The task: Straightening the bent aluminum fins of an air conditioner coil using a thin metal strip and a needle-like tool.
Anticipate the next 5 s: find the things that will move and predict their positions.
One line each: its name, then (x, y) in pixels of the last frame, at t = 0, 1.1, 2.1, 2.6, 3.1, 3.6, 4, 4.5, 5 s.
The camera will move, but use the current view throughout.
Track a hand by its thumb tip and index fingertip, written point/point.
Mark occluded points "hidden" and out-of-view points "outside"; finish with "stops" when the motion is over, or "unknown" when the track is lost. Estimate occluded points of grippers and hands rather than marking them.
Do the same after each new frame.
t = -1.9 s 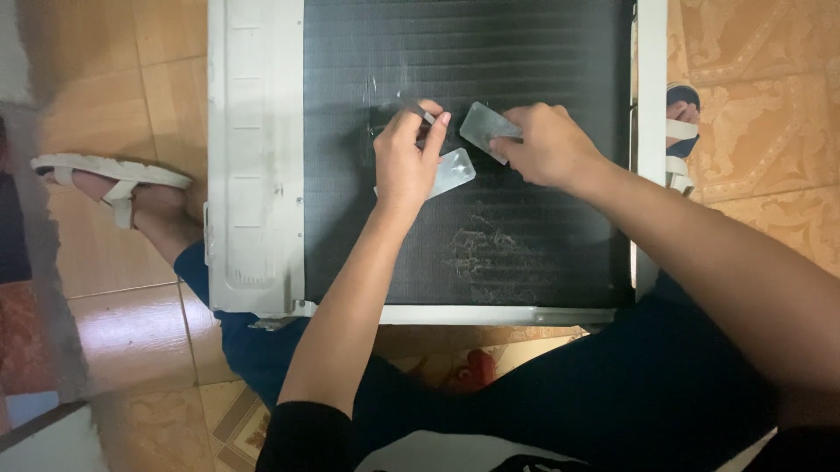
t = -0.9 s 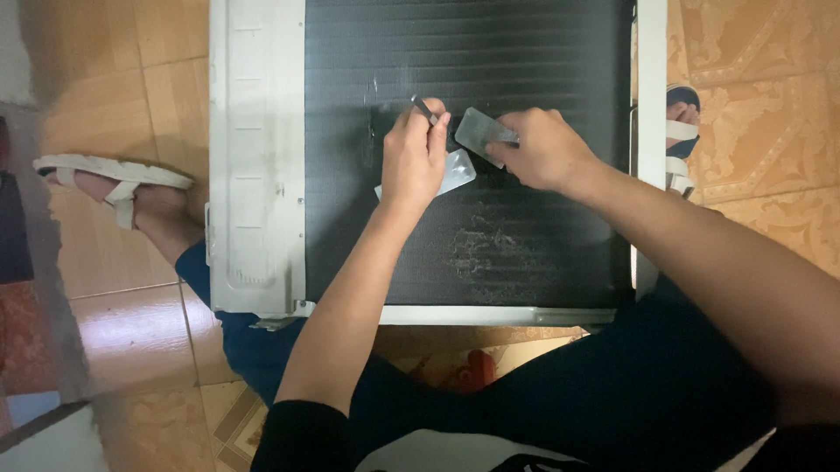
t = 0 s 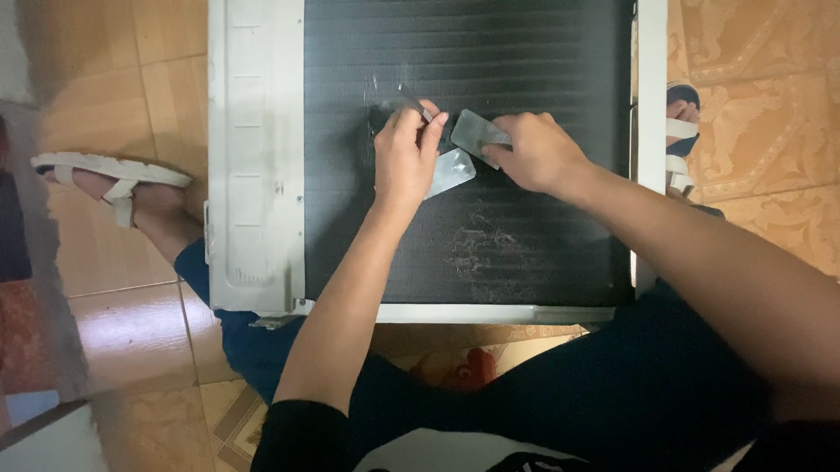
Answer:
right hand: (490, 152)/(497, 140) (489, 152)/(495, 139) (490, 149)/(499, 154) (488, 152)/(500, 156) (487, 150)/(499, 158) (487, 152)/(496, 159) (490, 149)/(501, 156) (490, 148)/(497, 149) (490, 152)/(496, 149)

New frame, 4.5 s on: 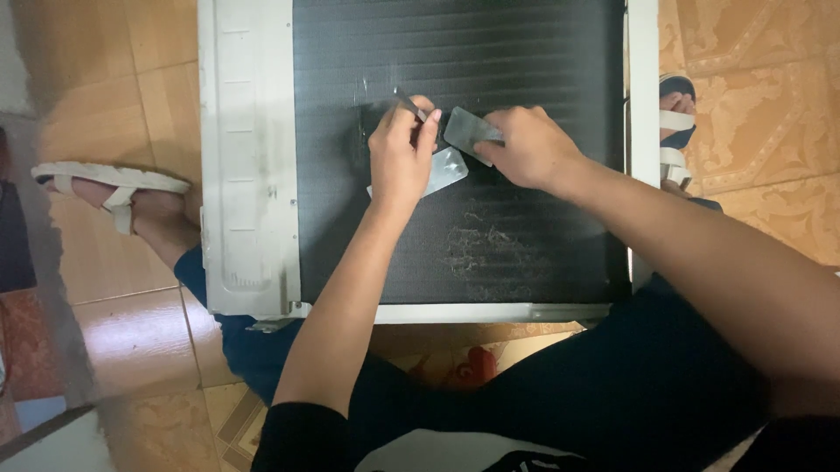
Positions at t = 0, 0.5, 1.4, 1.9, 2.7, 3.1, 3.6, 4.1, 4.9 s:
thin needle-like metal tool: (417, 113) (416, 112) (419, 110) (413, 115) (413, 110) (419, 114) (413, 118) (427, 113) (464, 112)
flat gray rounded metal strip: (475, 135) (476, 136) (475, 137) (478, 135) (477, 136) (481, 139) (480, 139) (495, 116) (524, 125)
left hand: (434, 112)/(428, 106) (433, 113)/(428, 106) (436, 113)/(428, 106) (430, 115)/(424, 113) (428, 110)/(426, 99) (435, 117)/(432, 107) (427, 116)/(427, 112) (447, 121)/(441, 113) (480, 121)/(478, 113)
right hand: (484, 146)/(492, 147) (484, 150)/(491, 147) (484, 150)/(487, 143) (485, 149)/(490, 135) (481, 151)/(492, 155) (483, 151)/(490, 146) (484, 147)/(492, 145) (507, 130)/(507, 116) (534, 133)/(540, 127)

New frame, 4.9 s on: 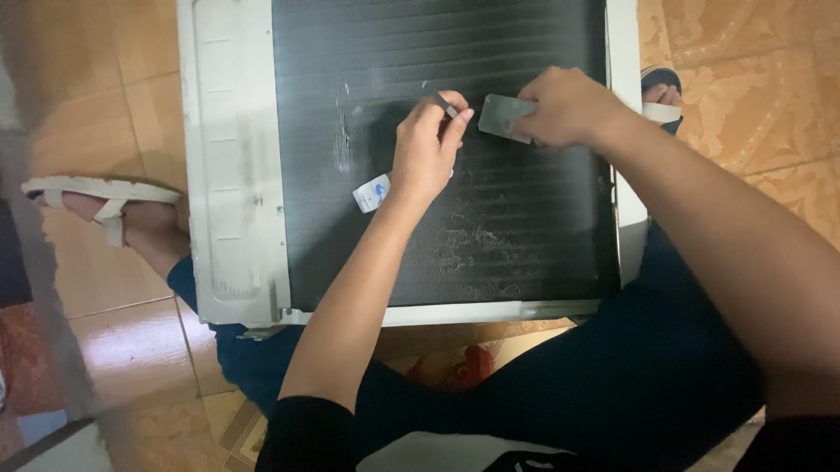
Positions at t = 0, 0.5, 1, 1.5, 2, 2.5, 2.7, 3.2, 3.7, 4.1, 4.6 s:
thin needle-like metal tool: (449, 109) (464, 106) (441, 93) (318, 138) (335, 150) (342, 149) (341, 153) (340, 153) (346, 151) (345, 146) (379, 126)
flat gray rounded metal strip: (512, 119) (534, 118) (530, 111) (493, 111) (471, 132) (471, 132) (470, 130) (471, 127) stops
left hand: (465, 117)/(463, 110) (482, 116)/(480, 111) (461, 95)/(459, 87) (341, 134)/(335, 127) (361, 145)/(353, 141) (364, 144)/(357, 142) (362, 147)/(355, 146) (363, 147)/(357, 145) (366, 143)/(364, 142) (368, 135)/(366, 132) (403, 127)/(396, 115)
right hand: (521, 127)/(528, 122) (545, 125)/(548, 113) (541, 116)/(545, 104) (507, 124)/(507, 91) (479, 144)/(480, 115) (479, 144)/(484, 117) (478, 143)/(482, 116) (479, 140)/(484, 112) (481, 138)/(482, 110) stops

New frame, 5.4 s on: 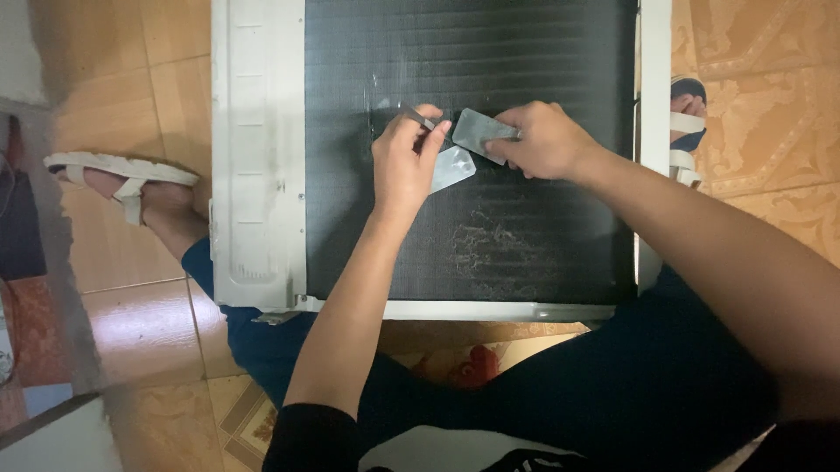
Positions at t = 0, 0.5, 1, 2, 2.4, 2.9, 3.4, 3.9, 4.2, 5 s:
thin needle-like metal tool: (425, 122) (425, 121) (430, 119) (430, 118) (424, 114) (444, 117) (451, 117) (452, 114) (448, 118) (455, 138)
flat gray rounded metal strip: (486, 136) (486, 135) (485, 138) (483, 141) (484, 139) (505, 134) (504, 134) (502, 134) (501, 132) (515, 150)
left hand: (446, 123)/(438, 112) (445, 122)/(437, 113) (451, 120)/(443, 111) (443, 120)/(450, 110) (440, 115)/(445, 109) (464, 122)/(464, 111) (470, 127)/(467, 111) (466, 126)/(467, 113) (462, 125)/(464, 119) (473, 147)/(470, 130)
right hand: (494, 148)/(497, 128) (493, 147)/(498, 129) (495, 149)/(500, 128) (495, 150)/(499, 146) (496, 149)/(499, 149) (511, 137)/(521, 147) (514, 146)/(517, 145) (516, 147)/(519, 152) (512, 147)/(512, 141) (521, 162)/(523, 147)

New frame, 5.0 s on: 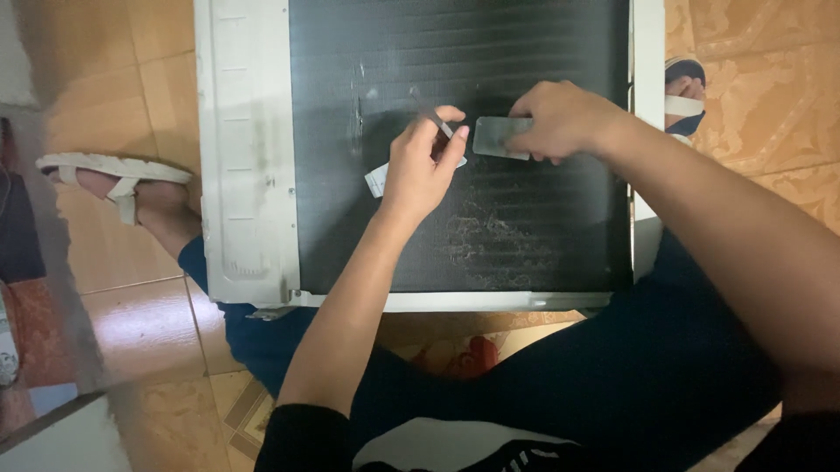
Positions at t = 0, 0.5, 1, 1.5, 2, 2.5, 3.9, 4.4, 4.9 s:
thin needle-like metal tool: (444, 127) (454, 138) (455, 137) (457, 137) (437, 122) (303, 101) (316, 113) (303, 119) (189, 258)
flat gray rounded metal strip: (507, 138) (506, 149) (505, 155) (510, 155) (507, 141) (485, 69) (469, 107) (469, 106) (468, 86)
left hand: (463, 136)/(459, 118) (472, 145)/(468, 130) (477, 143)/(470, 129) (481, 142)/(473, 128) (458, 128)/(456, 115) (329, 95)/(322, 82) (338, 108)/(335, 100) (321, 108)/(321, 98) (202, 256)/(204, 232)
right hand: (514, 150)/(515, 135) (517, 160)/(522, 152) (514, 165)/(517, 135) (517, 165)/(521, 138) (516, 149)/(520, 135) (497, 93)/(496, 57) (484, 122)/(480, 84) (485, 128)/(483, 89) (488, 116)/(481, 70)

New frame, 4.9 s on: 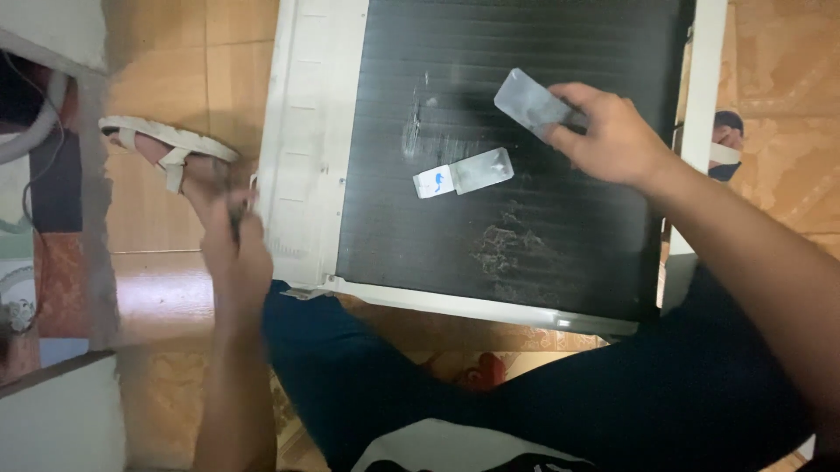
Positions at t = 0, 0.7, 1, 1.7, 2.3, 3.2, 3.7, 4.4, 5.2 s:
thin needle-like metal tool: (236, 220) (115, 463) outside (4, 407) (162, 148) (123, 100) (129, 75) (203, 68) (400, 62)
flat gray rounded metal strip: (537, 106) (744, 36) outside outside outside (784, 117) (738, 133) (733, 132) (560, 64)
left hand: (249, 221)/(256, 198) (129, 445)/(131, 431) outside/(64, 454) outside (172, 145)/(193, 125) (149, 104)/(159, 95) (154, 102)/(150, 95) (227, 89)/(229, 79) (409, 60)/(421, 54)
right hand: (552, 136)/(551, 93) (737, 88)/(734, 99) (835, 147)/(810, 136) outside outside (755, 148)/(760, 158) (713, 169)/(714, 173) (717, 174)/(725, 179) (567, 85)/(588, 49)

